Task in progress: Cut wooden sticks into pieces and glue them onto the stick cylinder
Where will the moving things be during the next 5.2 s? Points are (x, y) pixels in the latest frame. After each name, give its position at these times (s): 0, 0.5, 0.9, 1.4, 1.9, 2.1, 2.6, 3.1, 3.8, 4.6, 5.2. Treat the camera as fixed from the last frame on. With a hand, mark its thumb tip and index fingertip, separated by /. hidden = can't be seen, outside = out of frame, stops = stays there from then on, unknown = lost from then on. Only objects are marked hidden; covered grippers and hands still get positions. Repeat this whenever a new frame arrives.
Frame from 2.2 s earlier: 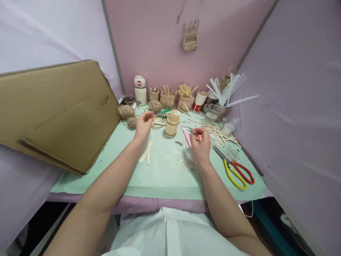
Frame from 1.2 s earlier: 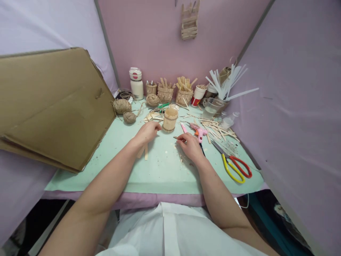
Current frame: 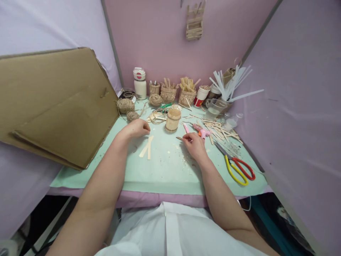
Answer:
scissors with red and yellow handles: (231, 161) (231, 161) (231, 161) (231, 161) (230, 159) (231, 159) (244, 164) (189, 130) (183, 134) (193, 158) (185, 158)
small flat wooden stick piece: hidden hidden hidden hidden hidden hidden hidden hidden (149, 124) (168, 137) (172, 141)
left hand: (149, 132)/(150, 132) (153, 135)/(151, 134) (158, 135)/(156, 133) (152, 132)/(150, 130) (152, 131)/(149, 131) (151, 131)/(149, 131) (149, 130)/(147, 131) (139, 129)/(139, 128) (149, 129)/(149, 128) (172, 141)/(169, 138) (175, 145)/(174, 140)
right hand: (183, 138)/(183, 139) (186, 140)/(184, 140) (178, 146)/(177, 146) (179, 144)/(177, 144) (234, 164)/(238, 164) (233, 167)/(238, 166) (246, 168)/(247, 168) (195, 134)/(181, 135) (185, 133)/(175, 136) (188, 161)/(188, 167) (181, 166)/(187, 161)

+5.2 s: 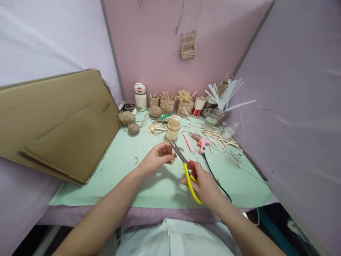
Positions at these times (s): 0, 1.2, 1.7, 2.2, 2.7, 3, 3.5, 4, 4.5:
scissors with red and yellow handles: (187, 169) (187, 171) (187, 171) (189, 173) (191, 172) (191, 172) (191, 173) (192, 173) (198, 170)
left hand: (176, 157)/(175, 151) (178, 159)/(177, 154) (178, 159)/(177, 155) (179, 161)/(176, 158) (178, 161)/(178, 157) (178, 162)/(178, 159) (178, 163)/(177, 160) (179, 163)/(177, 161) (180, 162)/(181, 157)
right hand: (183, 177)/(189, 172) (188, 179)/(189, 174) (189, 179)/(189, 176) (190, 179)/(191, 181) (188, 180)/(193, 177) (189, 180)/(194, 177) (192, 179)/(194, 177) (193, 179)/(196, 179) (196, 176)/(199, 180)

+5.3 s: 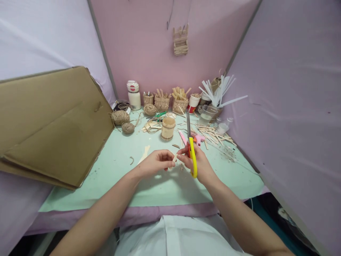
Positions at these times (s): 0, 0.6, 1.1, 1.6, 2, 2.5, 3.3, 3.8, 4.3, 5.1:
scissors with red and yellow handles: (191, 143) (189, 144) (186, 164) (183, 168) (183, 169) (184, 170) (193, 165) (194, 167) (182, 165) (178, 164)
small flat wooden stick piece: (175, 159) (170, 163) (170, 151) (171, 154) (172, 154) (173, 155) (171, 152) (160, 145) (166, 153) (164, 154)
left hand: (177, 164)/(176, 163) (174, 156)/(173, 160) (173, 152)/(171, 153) (173, 154)/(172, 154) (173, 155)/(174, 154) (174, 155)/(174, 155) (173, 153)/(172, 154) (164, 145)/(161, 146) (169, 152)/(166, 154) (169, 151)/(165, 154)
right hand: (177, 155)/(184, 151) (177, 155)/(181, 156) (180, 174)/(188, 173) (179, 177)/(187, 174) (179, 178)/(187, 175) (180, 178)/(187, 176) (189, 170)/(190, 177) (191, 174)/(193, 181) (175, 173)/(186, 175) (172, 172)/(182, 176)

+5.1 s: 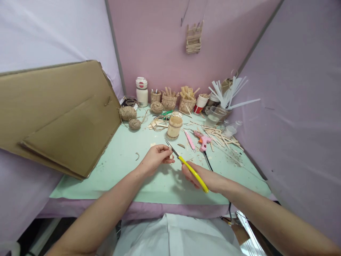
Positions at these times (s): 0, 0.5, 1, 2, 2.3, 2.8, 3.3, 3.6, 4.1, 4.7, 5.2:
scissors with red and yellow handles: (185, 163) (184, 164) (183, 166) (196, 166) (191, 169) (190, 170) (190, 170) (190, 171) (191, 172) (198, 177) (205, 183)
small flat wooden stick piece: (171, 152) (170, 155) (169, 157) (180, 148) (178, 150) (180, 154) (180, 155) (181, 155) (181, 155) (183, 156) (186, 162)
left hand: (176, 149)/(172, 153) (174, 153)/(170, 155) (173, 155)/(170, 157) (183, 149)/(181, 151) (179, 152)/(179, 153) (180, 154)/(182, 155) (180, 156)/(182, 156) (180, 156)/(182, 157) (181, 157)/(182, 157) (183, 158)/(184, 160) (186, 163)/(188, 165)
right hand: (179, 171)/(188, 175) (177, 170)/(188, 180) (175, 169)/(186, 180) (191, 171)/(193, 176) (186, 178)/(193, 177) (186, 180)/(193, 175) (185, 180)/(194, 176) (185, 181)/(193, 175) (186, 181)/(194, 176) (197, 186)/(204, 186) (207, 193)/(212, 194)

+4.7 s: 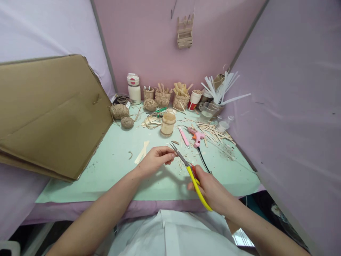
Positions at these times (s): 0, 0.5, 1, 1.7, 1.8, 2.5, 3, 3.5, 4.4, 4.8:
scissors with red and yellow handles: (191, 173) (197, 178) (200, 175) (196, 150) (198, 152) (191, 174) (191, 175) (191, 176) (191, 178) (194, 180)
small flat wooden stick piece: (176, 153) (178, 158) (178, 156) (182, 163) (180, 160) (177, 153) (177, 153) (178, 155) (178, 156) (178, 158)
left hand: (176, 155)/(176, 157) (178, 159)/(180, 161) (178, 158)/(179, 158) (184, 162)/(182, 167) (181, 158)/(180, 163) (179, 153)/(176, 157) (179, 153)/(177, 159) (181, 154)/(179, 159) (182, 156)/(178, 160) (180, 158)/(178, 163)
right hand: (190, 182)/(197, 181) (199, 188)/(204, 188) (196, 180)/(201, 182) (184, 160)/(191, 157) (187, 160)/(194, 161) (183, 178)/(190, 185) (184, 176)/(189, 186) (185, 178)/(188, 188) (186, 180)/(191, 193) (187, 183)/(194, 196)

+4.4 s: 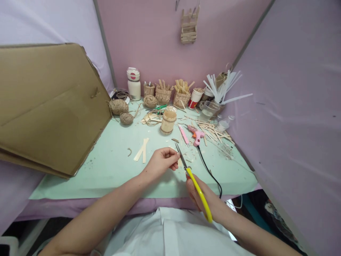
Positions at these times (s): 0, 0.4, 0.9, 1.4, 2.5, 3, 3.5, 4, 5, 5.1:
scissors with red and yellow handles: (192, 176) (195, 179) (197, 176) (193, 178) (195, 178) (194, 178) (194, 180) (196, 174) (181, 138) (183, 138)
small flat wooden stick piece: (179, 154) (179, 156) (178, 155) (179, 155) (178, 156) (178, 157) (178, 158) (175, 152) (163, 138) (163, 137)
left hand: (183, 154)/(179, 158) (181, 156)/(179, 161) (180, 156)/(179, 159) (181, 155)/(178, 159) (179, 156)/(177, 161) (180, 157)/(177, 162) (179, 158)/(177, 163) (177, 153)/(176, 156) (164, 139)/(163, 137) (163, 138)/(163, 136)
right hand: (186, 178)/(191, 191) (188, 181)/(194, 194) (192, 179)/(195, 191) (186, 181)/(191, 189) (189, 183)/(193, 190) (189, 181)/(193, 190) (189, 183)/(195, 191) (191, 176)/(197, 190) (166, 147)/(173, 146) (167, 148)/(175, 146)

